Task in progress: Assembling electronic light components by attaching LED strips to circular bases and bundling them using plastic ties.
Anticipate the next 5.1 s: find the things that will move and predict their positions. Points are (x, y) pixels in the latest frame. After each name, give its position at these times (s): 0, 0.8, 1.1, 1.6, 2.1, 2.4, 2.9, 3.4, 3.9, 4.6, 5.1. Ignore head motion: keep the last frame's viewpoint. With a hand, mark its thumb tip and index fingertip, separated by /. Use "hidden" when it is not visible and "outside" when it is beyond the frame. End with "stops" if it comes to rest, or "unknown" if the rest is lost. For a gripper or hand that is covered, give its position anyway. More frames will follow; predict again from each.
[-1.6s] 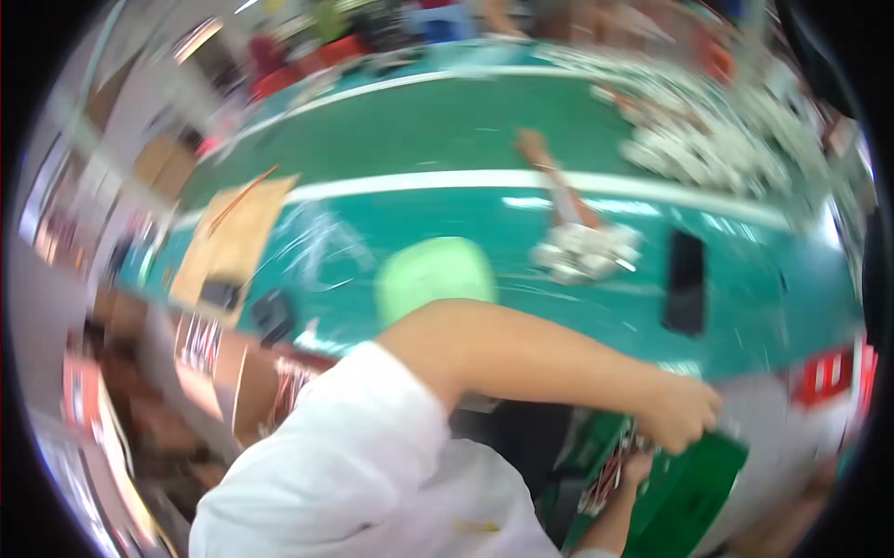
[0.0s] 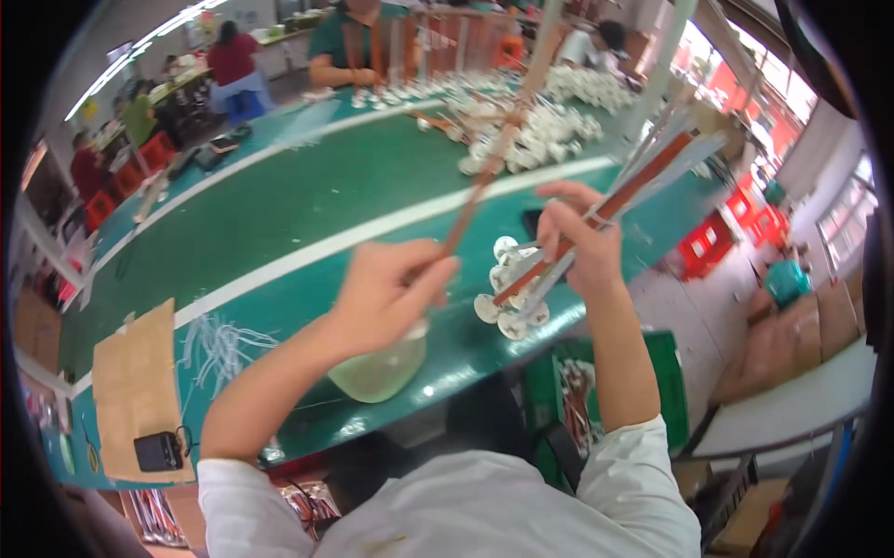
tied bundle of orange and white LED strips with round bases: (587, 230) (601, 431) (568, 432) (608, 423) (641, 402) (609, 385) (573, 386) (566, 392) (610, 366) (648, 390) (638, 391)
left hand: (447, 264)/(442, 284) (597, 329)/(601, 312) (594, 333)/(595, 312) (593, 332)/(591, 313) (628, 338)/(624, 320) (634, 339)/(622, 319) (632, 343)/(621, 318) (626, 348)/(620, 324) (616, 338)/(612, 317) (655, 405)/(646, 410) (639, 406)/(630, 410)
right hand: (544, 208)/(537, 199) (615, 421)/(613, 420) (584, 426)/(581, 422) (620, 414)/(610, 414) (651, 389)/(641, 393) (612, 372)/(605, 381) (564, 364)/(559, 369) (554, 373)/(555, 379) (612, 360)/(613, 365) (685, 379)/(692, 371) (652, 397)/(657, 383)

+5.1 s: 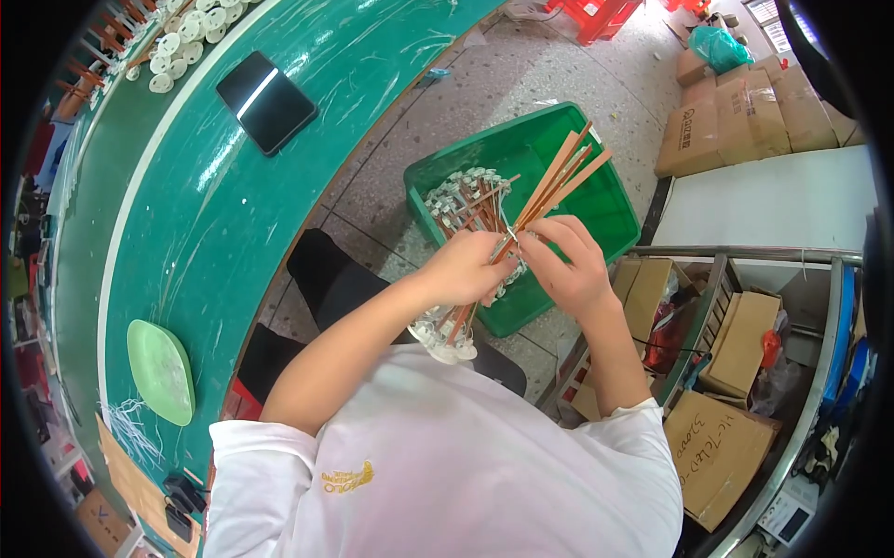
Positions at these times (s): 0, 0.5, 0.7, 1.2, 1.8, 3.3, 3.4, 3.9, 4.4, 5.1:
tied bundle of orange and white LED strips with round bases: (508, 243) (509, 245) (518, 236) (503, 234) (517, 241) (530, 237) (529, 236) (530, 239) (534, 255) (545, 258)
left hand: (520, 262)/(511, 267) (518, 262)/(512, 265) (521, 252)/(511, 245) (503, 250)/(490, 240) (510, 257)/(500, 248) (529, 249)/(515, 244) (531, 250)/(517, 244) (519, 252)/(516, 237) (554, 272)/(545, 282) (538, 274)/(528, 250)
right hand: (536, 249)/(532, 230) (523, 250)/(527, 243) (528, 239)/(529, 240) (526, 242)/(536, 218) (542, 241)/(532, 256) (548, 243)/(555, 233) (549, 241)/(555, 233) (550, 241)/(542, 243) (564, 245)/(550, 252) (547, 252)/(549, 246)

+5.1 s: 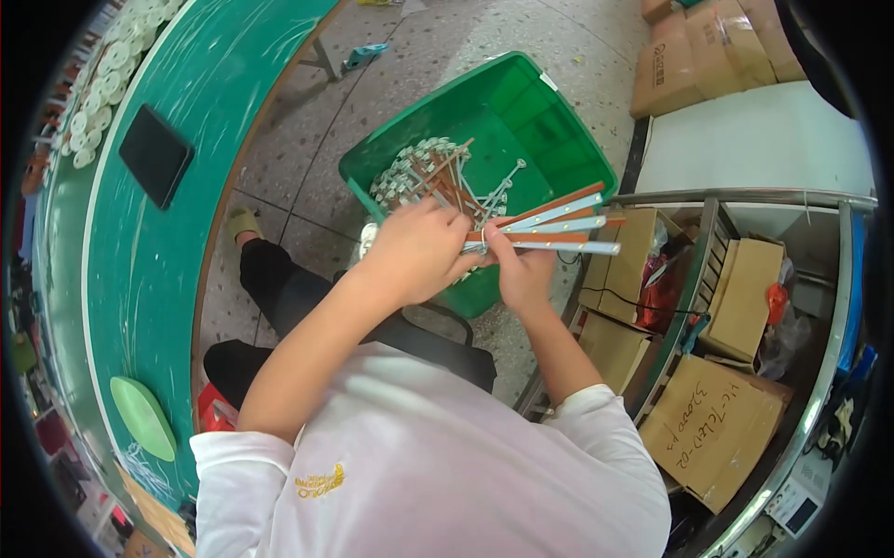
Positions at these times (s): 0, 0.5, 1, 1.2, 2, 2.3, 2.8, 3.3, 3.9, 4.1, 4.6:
tied bundle of orange and white LED strips with round bases: (486, 239) (531, 226) (491, 227) (485, 228) (559, 183) (471, 179) (428, 214) (420, 212) (451, 183) (460, 162) (465, 120)
left hand: (476, 260)/(461, 234) (591, 416)/(596, 378) (263, 192)/(269, 162) (271, 197)/(272, 171) (242, 222)/(241, 204) (261, 212)/(260, 194) (277, 196)/(270, 182) (275, 193)/(267, 189) (292, 186)/(290, 176) (295, 183)/(293, 175) (299, 171)/(295, 166)
right hand: (492, 230)/(495, 222) (537, 219)/(541, 221) (500, 220)/(505, 222) (498, 219)/(503, 221) (562, 177)/(567, 182) (482, 173)/(487, 174) (439, 224)/(427, 240) (423, 233)/(430, 224) (446, 209)/(452, 203) (445, 185)/(457, 174) (434, 128)/(465, 117)

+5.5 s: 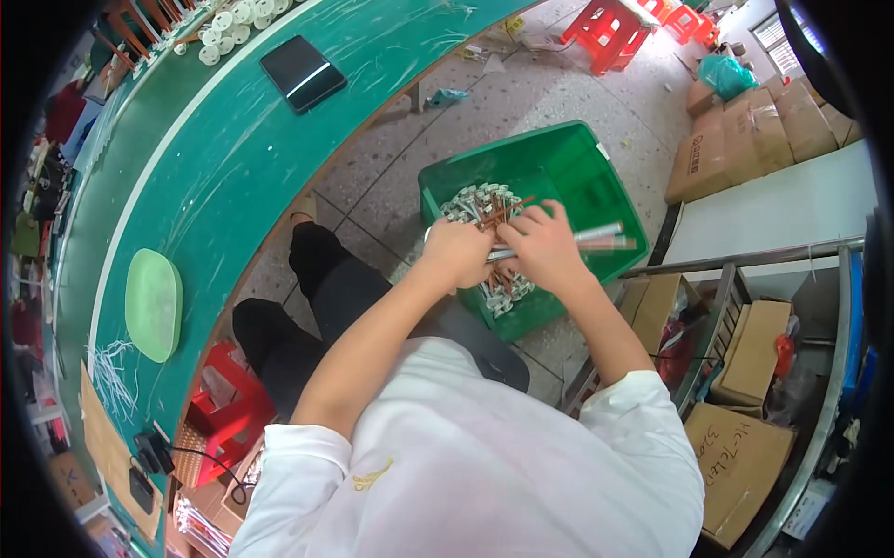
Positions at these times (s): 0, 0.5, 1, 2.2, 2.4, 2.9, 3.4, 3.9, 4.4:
tied bundle of orange and white LED strips with round bases: (514, 248) (533, 234) (540, 241) (544, 245) (537, 245) (546, 258) (549, 256) (527, 274) (498, 283)
left hand: (488, 264)/(483, 250) (540, 272)/(539, 257) (534, 277)/(519, 258) (507, 275)/(508, 254) (502, 271)/(501, 251) (545, 298)/(537, 284) (537, 295)/(532, 271) (422, 268)/(413, 251) (414, 283)/(406, 270)
right hand: (513, 262)/(509, 237) (542, 231)/(555, 218) (555, 242)/(553, 242) (565, 254)/(557, 243) (554, 255)/(554, 248) (552, 248)/(545, 237) (554, 244)/(550, 237) (523, 271)/(529, 269) (495, 295)/(500, 290)

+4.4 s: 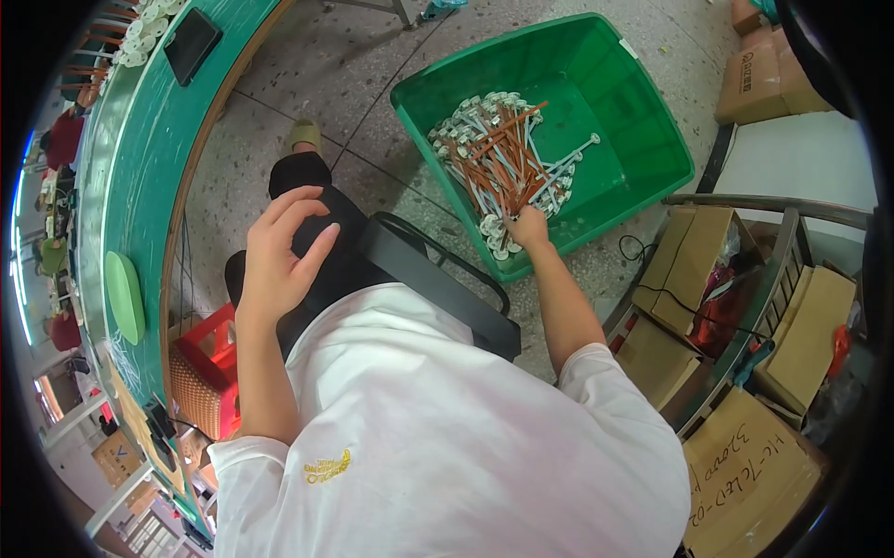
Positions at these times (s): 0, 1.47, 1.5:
left hand: (333, 228)/(322, 214) (180, 233)/(170, 173) (182, 233)/(169, 175)
right hand: (507, 220)/(515, 214) (456, 130)/(460, 126) (453, 131)/(457, 128)

